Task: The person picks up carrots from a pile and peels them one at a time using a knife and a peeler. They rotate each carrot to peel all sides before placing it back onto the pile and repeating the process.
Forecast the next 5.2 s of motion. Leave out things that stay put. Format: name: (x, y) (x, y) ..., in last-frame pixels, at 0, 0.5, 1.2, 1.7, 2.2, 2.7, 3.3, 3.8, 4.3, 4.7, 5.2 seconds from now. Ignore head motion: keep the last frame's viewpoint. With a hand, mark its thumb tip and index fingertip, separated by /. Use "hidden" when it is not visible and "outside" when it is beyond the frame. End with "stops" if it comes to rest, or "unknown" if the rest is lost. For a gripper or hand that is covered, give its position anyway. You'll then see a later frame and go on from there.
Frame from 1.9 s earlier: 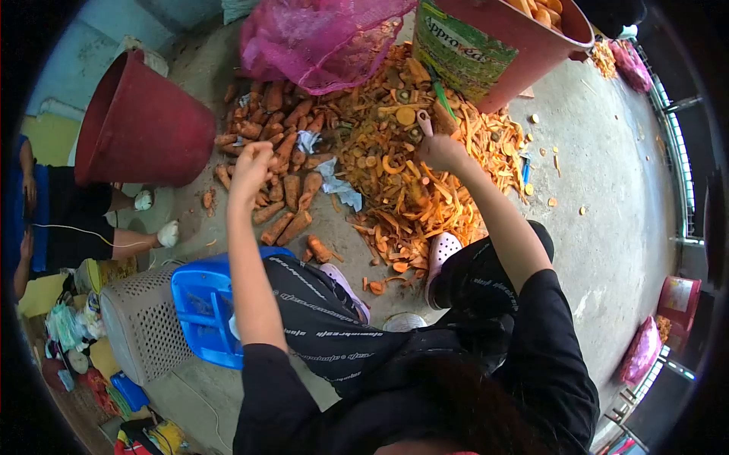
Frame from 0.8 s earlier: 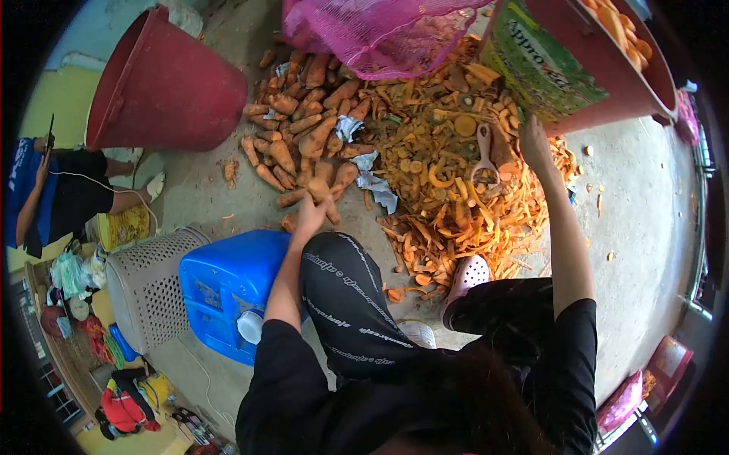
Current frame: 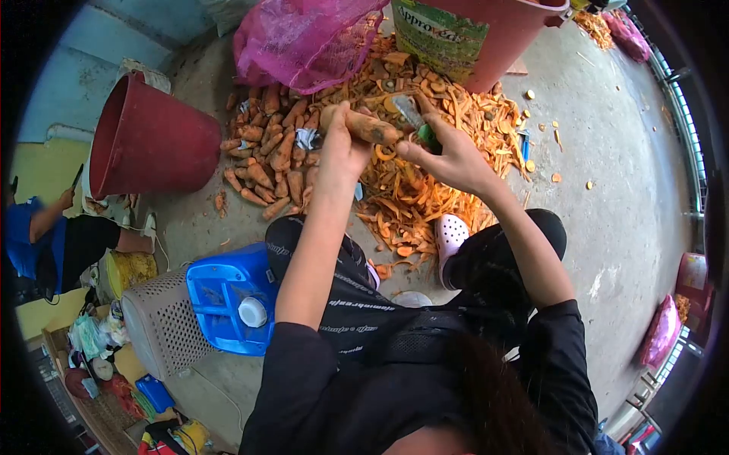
large carrot: (362, 126) (373, 126) (366, 134) (367, 135) (359, 132) (347, 126) (353, 125) (351, 131) (404, 118) (392, 149) (391, 143)
green-handled knife: (421, 129) (417, 126) (411, 141) (410, 146) (414, 150) (419, 129) (411, 133) (422, 111) (478, 105) (427, 140) (420, 136)
left hand: (345, 103)/(350, 109) (352, 106)/(366, 110) (349, 116)/(353, 118) (348, 111)/(354, 115) (339, 113)/(344, 115) (335, 106)/(334, 107) (340, 106)/(346, 106) (333, 110)/(337, 111) (420, 121)/(395, 103) (416, 148)/(387, 131) (408, 145)/(383, 130)
right hand: (402, 153)/(423, 138) (387, 149)/(423, 135) (380, 155)/(420, 150) (379, 154)/(414, 148) (380, 171)/(412, 162) (388, 142)/(423, 140) (380, 148)/(420, 143) (422, 110)/(433, 131) (446, 114)/(468, 118) (379, 171)/(431, 142) (378, 165)/(434, 146)

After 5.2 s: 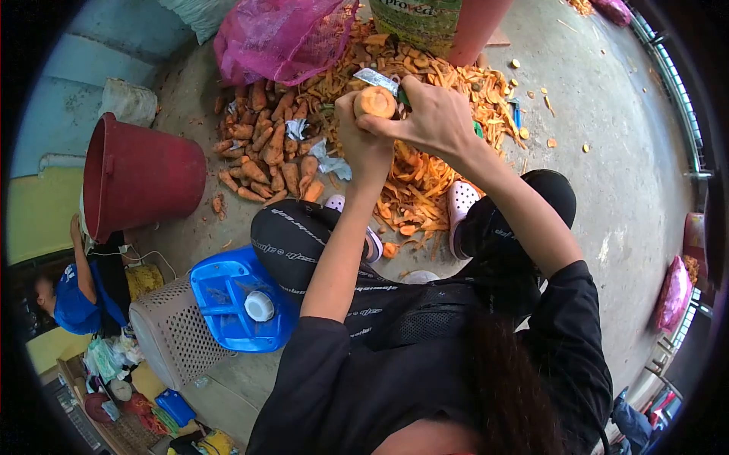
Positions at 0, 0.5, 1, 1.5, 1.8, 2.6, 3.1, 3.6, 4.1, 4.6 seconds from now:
large carrot: (375, 105) (380, 105) (387, 108) (403, 109) (409, 115) (402, 112) (383, 116) (373, 108) (371, 93) (364, 96)
green-handled knife: (403, 94) (405, 112) (411, 120) (449, 66) (433, 94) (424, 112) (459, 66) (444, 73) (418, 88) (384, 85)
pink Y-shaped peeler: (402, 90) (402, 90) (402, 90) (402, 90) (402, 90) (402, 90) (402, 90) (402, 90) (402, 90) (393, 72)
left hand: (394, 110)/(367, 98) (395, 113)/(369, 107) (395, 120)/(378, 107) (423, 122)/(402, 98) (425, 130)/(410, 106) (412, 144)/(409, 132) (400, 127)/(374, 105) (397, 114)/(379, 101) (360, 81)/(360, 77) (352, 81)/(366, 88)
right hand: (365, 130)/(420, 108) (369, 124)/(406, 118) (382, 122)/(413, 128) (416, 88)/(452, 89) (401, 134)/(436, 102) (396, 133)/(433, 123) (455, 89)/(465, 77) (446, 86)/(455, 78) (414, 95)/(416, 89) (391, 91)/(398, 82)

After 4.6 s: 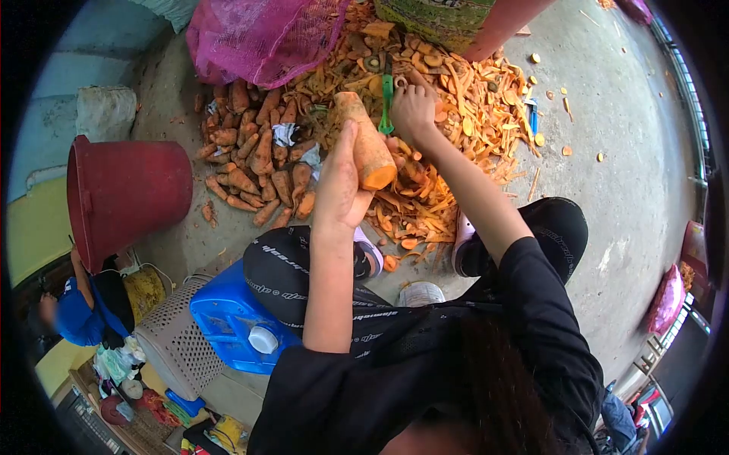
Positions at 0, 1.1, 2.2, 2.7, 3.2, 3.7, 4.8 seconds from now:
large carrot: (366, 140) (404, 167) (437, 201) (399, 180) (401, 179) (449, 216) (403, 181)
pink Y-shaped peeler: (402, 86) (524, 358) (511, 142) (499, 348) (496, 339) (520, 169) (499, 354)
left hand: (350, 122)/(369, 124) (376, 146)/(412, 145) (419, 184)/(441, 183) (372, 164)/(408, 171) (369, 164)/(415, 170) (426, 195)/(455, 200) (378, 169)/(412, 180)
right hand: (396, 100)/(405, 86) (455, 121)/(457, 132) (479, 52)/(479, 39) (445, 151)/(443, 152) (439, 154)/(443, 154) (486, 55)/(483, 54) (455, 160)/(453, 152)

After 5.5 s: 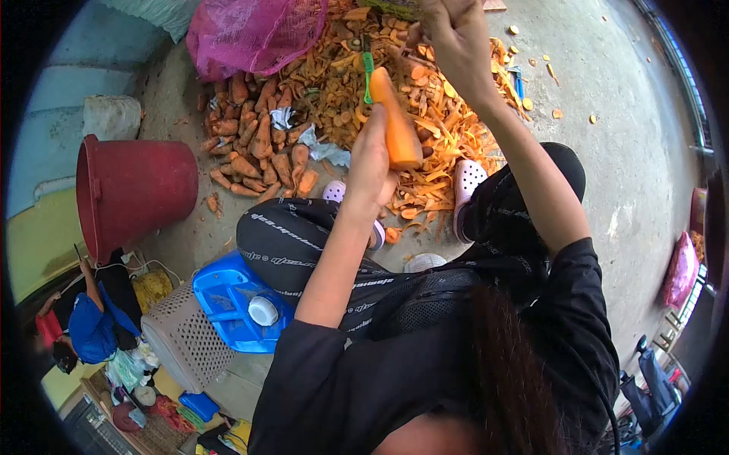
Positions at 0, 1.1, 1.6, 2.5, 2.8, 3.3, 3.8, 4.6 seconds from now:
large carrot: (395, 119) (411, 130) (386, 117) (368, 104) (372, 104) (417, 134) (382, 116) (395, 120)
pink Y-shaped peeler: (428, 32) (422, 46) (438, 47) (408, 103) (407, 102) (436, 30) (416, 86) (442, 22)
left hand: (372, 104)/(402, 111) (383, 114)/(415, 115) (361, 103)/(391, 99) (343, 106)/(378, 94) (348, 106)/(384, 95) (389, 117)/(428, 126) (356, 104)/(387, 103) (373, 107)/(401, 113)
right hand: outside (420, 8)/(420, 16) (432, 13)/(436, 29) (394, 74)/(399, 81) (391, 76)/(397, 82) outside (404, 57)/(406, 62) outside

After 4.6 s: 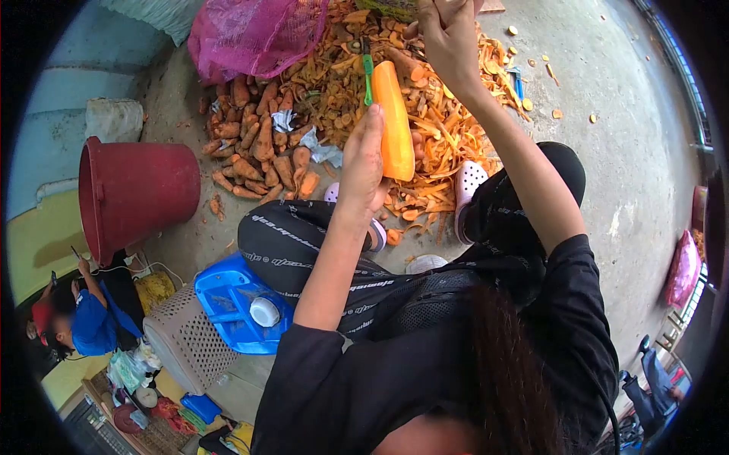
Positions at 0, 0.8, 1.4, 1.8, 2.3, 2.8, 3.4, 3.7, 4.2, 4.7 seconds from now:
large carrot: (393, 121) (358, 116) (360, 111) (397, 134) (376, 125) (359, 115) (394, 134) (400, 136) (368, 116) (412, 137)
pink Y-shaped peeler: (439, 23) (401, 109) (400, 103) (409, 65) (423, 50) (400, 108) (411, 74) (407, 33) (403, 102) (417, 33)
left hand: (372, 108)/(399, 114) (333, 111)/(372, 105) (334, 113)/(374, 109) (368, 115)/(400, 110) (351, 108)/(379, 105) (335, 109)/(370, 104) (361, 115)/(395, 102) (375, 120)/(408, 123) (346, 114)/(375, 114) (381, 120)/(420, 121)
right hand: outside (385, 92)/(392, 78) (382, 77)/(392, 82) (396, 32)/(403, 44) (418, 12)/(420, 13) (382, 92)/(389, 78) (402, 41)/(407, 52) (399, 14)/(405, 6) (387, 81)/(389, 77) (406, 13)/(414, 7)

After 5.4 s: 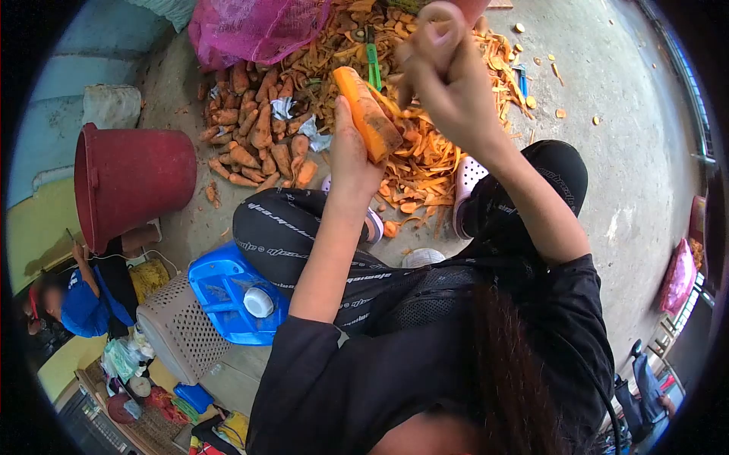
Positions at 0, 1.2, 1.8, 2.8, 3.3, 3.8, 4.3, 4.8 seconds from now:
large carrot: (367, 114) (364, 101) (365, 114) (401, 127) (397, 117) (376, 112) (380, 114) (366, 111)
pink Y-shaped peeler: (431, 68) (399, 101) (425, 81) (418, 73) (450, 20) (458, 40) (440, 56) (428, 80)
left hand: (339, 99)/(373, 93) (338, 99)/(372, 100) (340, 97)/(372, 89) (374, 99)/(396, 90) (370, 98)/(402, 92) (350, 91)/(384, 91) (353, 95)/(387, 92) (348, 95)/(374, 89)
right hand: (405, 52)/(415, 37) (383, 66)/(388, 72) (417, 34)/(423, 59) (399, 35)/(417, 49) outside (461, 1)/(461, 11) (428, 15)/(427, 26) (421, 33)/(426, 66)

